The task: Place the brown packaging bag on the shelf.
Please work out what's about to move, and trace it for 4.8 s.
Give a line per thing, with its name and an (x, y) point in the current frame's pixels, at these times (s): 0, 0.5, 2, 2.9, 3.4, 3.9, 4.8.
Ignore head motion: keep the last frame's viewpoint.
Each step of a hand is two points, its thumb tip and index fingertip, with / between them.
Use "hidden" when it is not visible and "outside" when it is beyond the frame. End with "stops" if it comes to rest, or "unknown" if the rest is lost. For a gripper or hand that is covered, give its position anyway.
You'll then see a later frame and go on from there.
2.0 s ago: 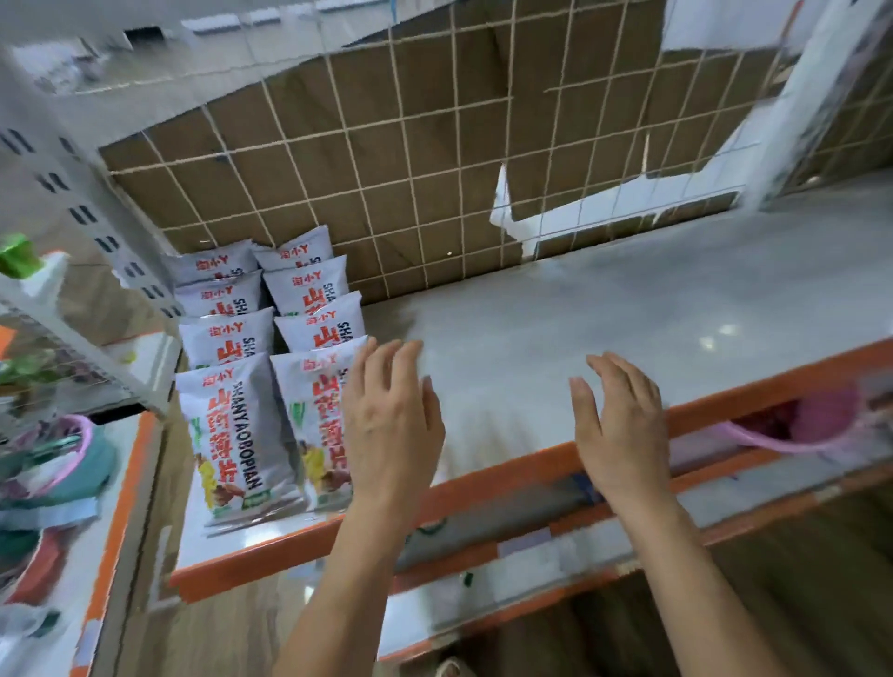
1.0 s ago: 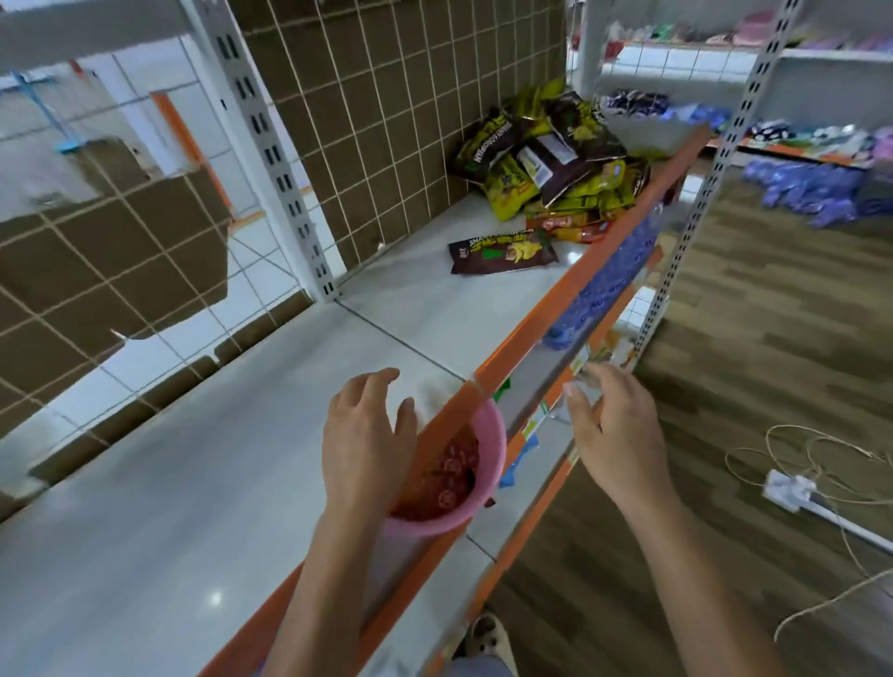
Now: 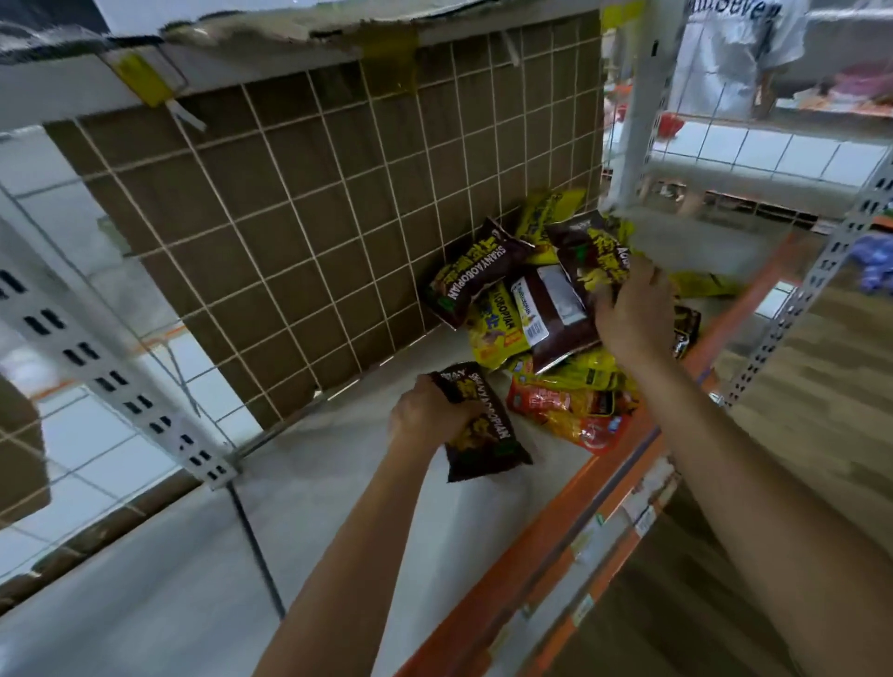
brown snack bag: (477, 419) (473, 374) outside hidden hidden hidden outside
brown snack bag: (597, 254) (583, 256) outside outside outside outside outside
left hand: (486, 399)/(434, 387) (489, 372)/(449, 341) outside unknown
right hand: (603, 282)/(638, 260) (559, 294)/(621, 255) outside outside unknown

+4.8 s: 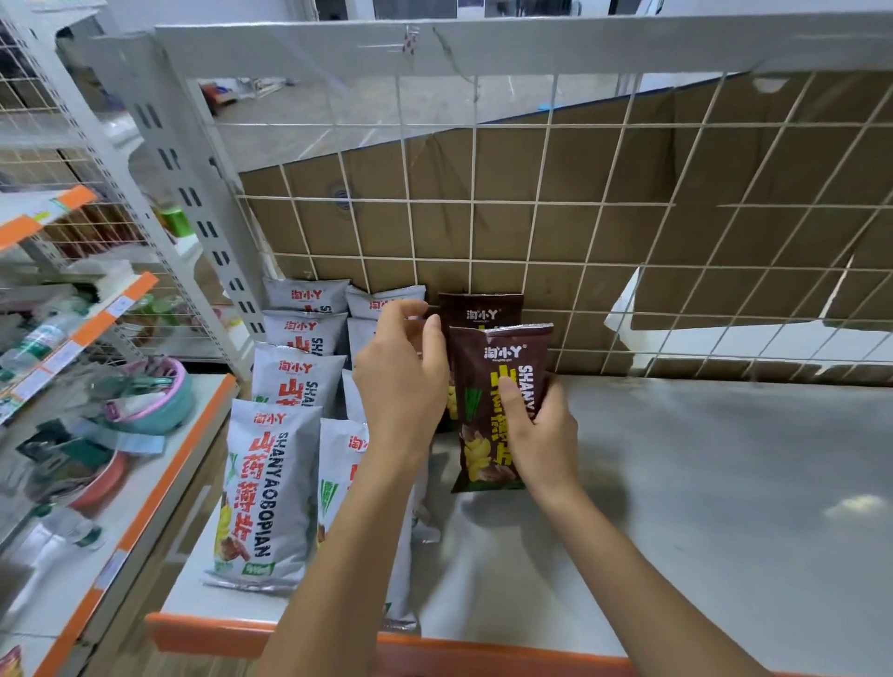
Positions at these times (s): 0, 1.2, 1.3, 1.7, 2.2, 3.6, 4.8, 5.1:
brown snack bag: (495, 405) (472, 398) stops
left hand: (431, 312)/(428, 307) (574, 416)/(575, 402) (611, 439)/(613, 416) outside outside outside outside outside
right hand: (500, 375)/(516, 386) (679, 447)/(686, 435) (773, 483)/(775, 473) outside outside outside outside outside

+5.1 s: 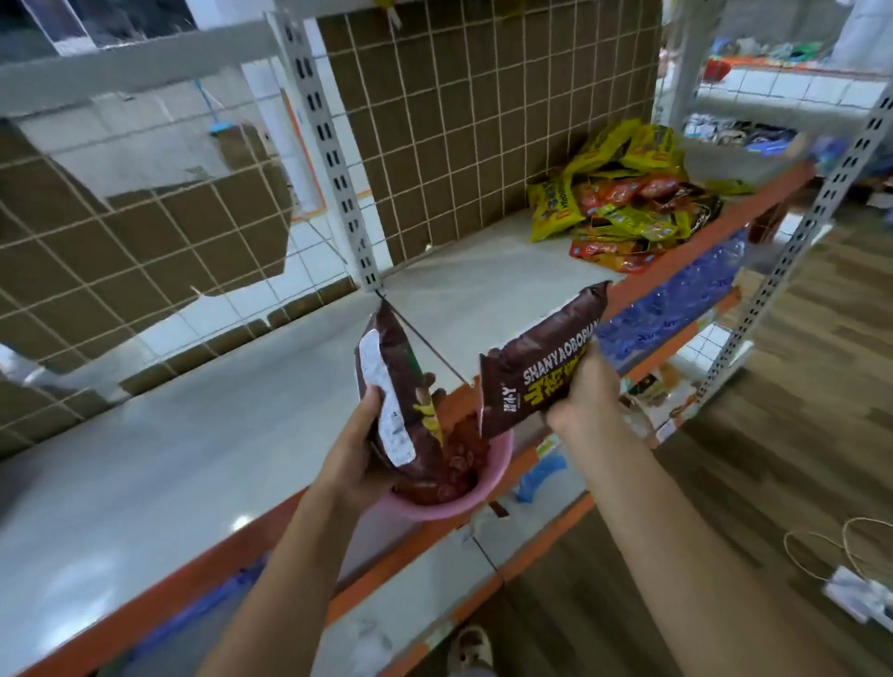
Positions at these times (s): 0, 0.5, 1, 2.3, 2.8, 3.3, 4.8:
brown snack bag: (398, 398) (113, 528) outside outside outside outside outside
brown snack bag: (541, 363) (280, 401) outside outside outside stops
left hand: (390, 387)/(435, 378) (145, 540)/(171, 504) outside outside outside outside outside
right hand: (573, 327)/(549, 327) (312, 369)/(289, 381) outside outside outside outside outside

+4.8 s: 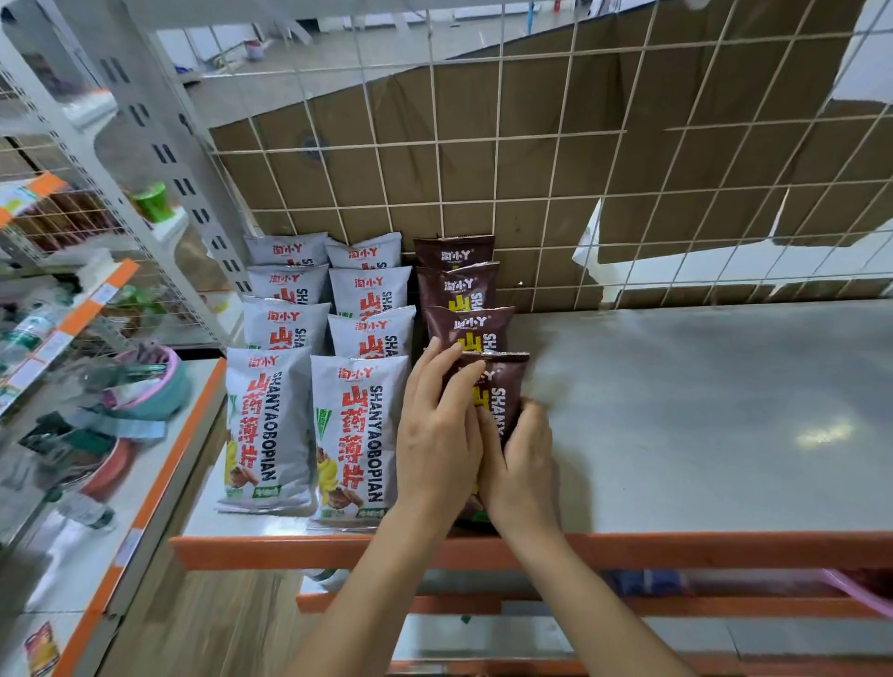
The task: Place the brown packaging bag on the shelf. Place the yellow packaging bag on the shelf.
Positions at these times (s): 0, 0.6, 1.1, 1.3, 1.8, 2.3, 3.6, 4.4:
brown snack bag: (486, 426) (502, 446) stops
left hand: (462, 389)/(475, 366) (477, 385)/(469, 358) (808, 448)/(792, 408) outside outside outside outside outside
right hand: (482, 410)/(496, 413) (545, 394)/(549, 376) outside outside outside outside outside outside

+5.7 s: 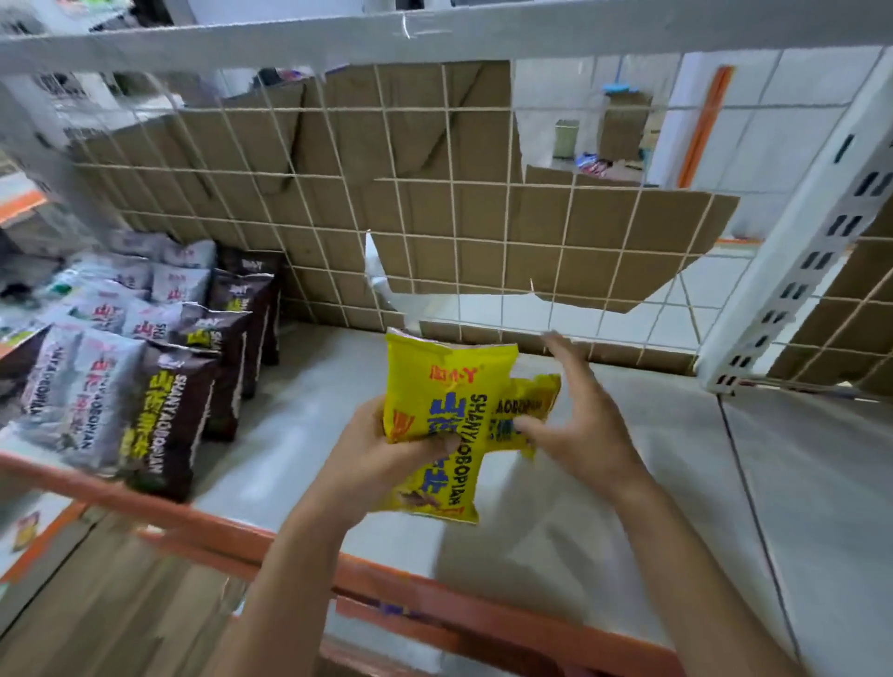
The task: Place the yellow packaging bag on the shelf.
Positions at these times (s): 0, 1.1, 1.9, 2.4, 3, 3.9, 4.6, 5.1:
yellow snack bag: (444, 426) (175, 331) (199, 313) (266, 334) (308, 320) (300, 334) stops
yellow snack bag: (523, 412) (300, 304) (307, 278) (309, 261) stops
left hand: (458, 450)/(464, 415) (159, 305)/(182, 299) (174, 287)/(204, 282) (229, 292)/(246, 319) (296, 399)/(291, 346) (353, 362)/(366, 333) (761, 483)/(777, 454) outside
right hand: (509, 419)/(531, 335) (304, 267)/(312, 278) (298, 251)/(334, 272) (251, 314)/(282, 314) (298, 327)/(318, 332) (445, 397)/(464, 383) outside outside

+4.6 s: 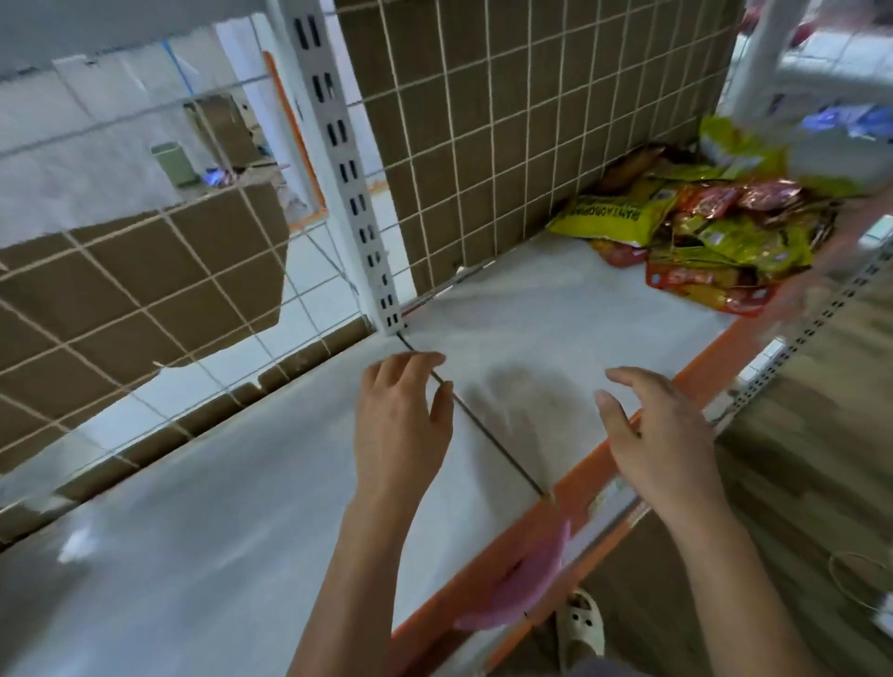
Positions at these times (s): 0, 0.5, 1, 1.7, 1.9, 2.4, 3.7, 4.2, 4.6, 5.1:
yellow snack bag: (611, 216) (611, 216) (619, 217) (614, 208) (614, 210) (510, 250) outside stops
yellow snack bag: (739, 147) (739, 147) (741, 135) (711, 118) (649, 146) (536, 223) outside outside outside outside
left hand: (442, 387)/(437, 358) (625, 256)/(596, 237) (624, 188)/(592, 227) (627, 198)/(597, 204) (623, 197)/(598, 196) (557, 232)/(510, 242) outside outside outside outside
right hand: (598, 390)/(601, 365) (731, 250)/(738, 240) (759, 150)/(769, 138) (768, 113)/(757, 130) (714, 141)/(705, 137) (567, 273)/(562, 255) outside/(25, 574) outside outside outside

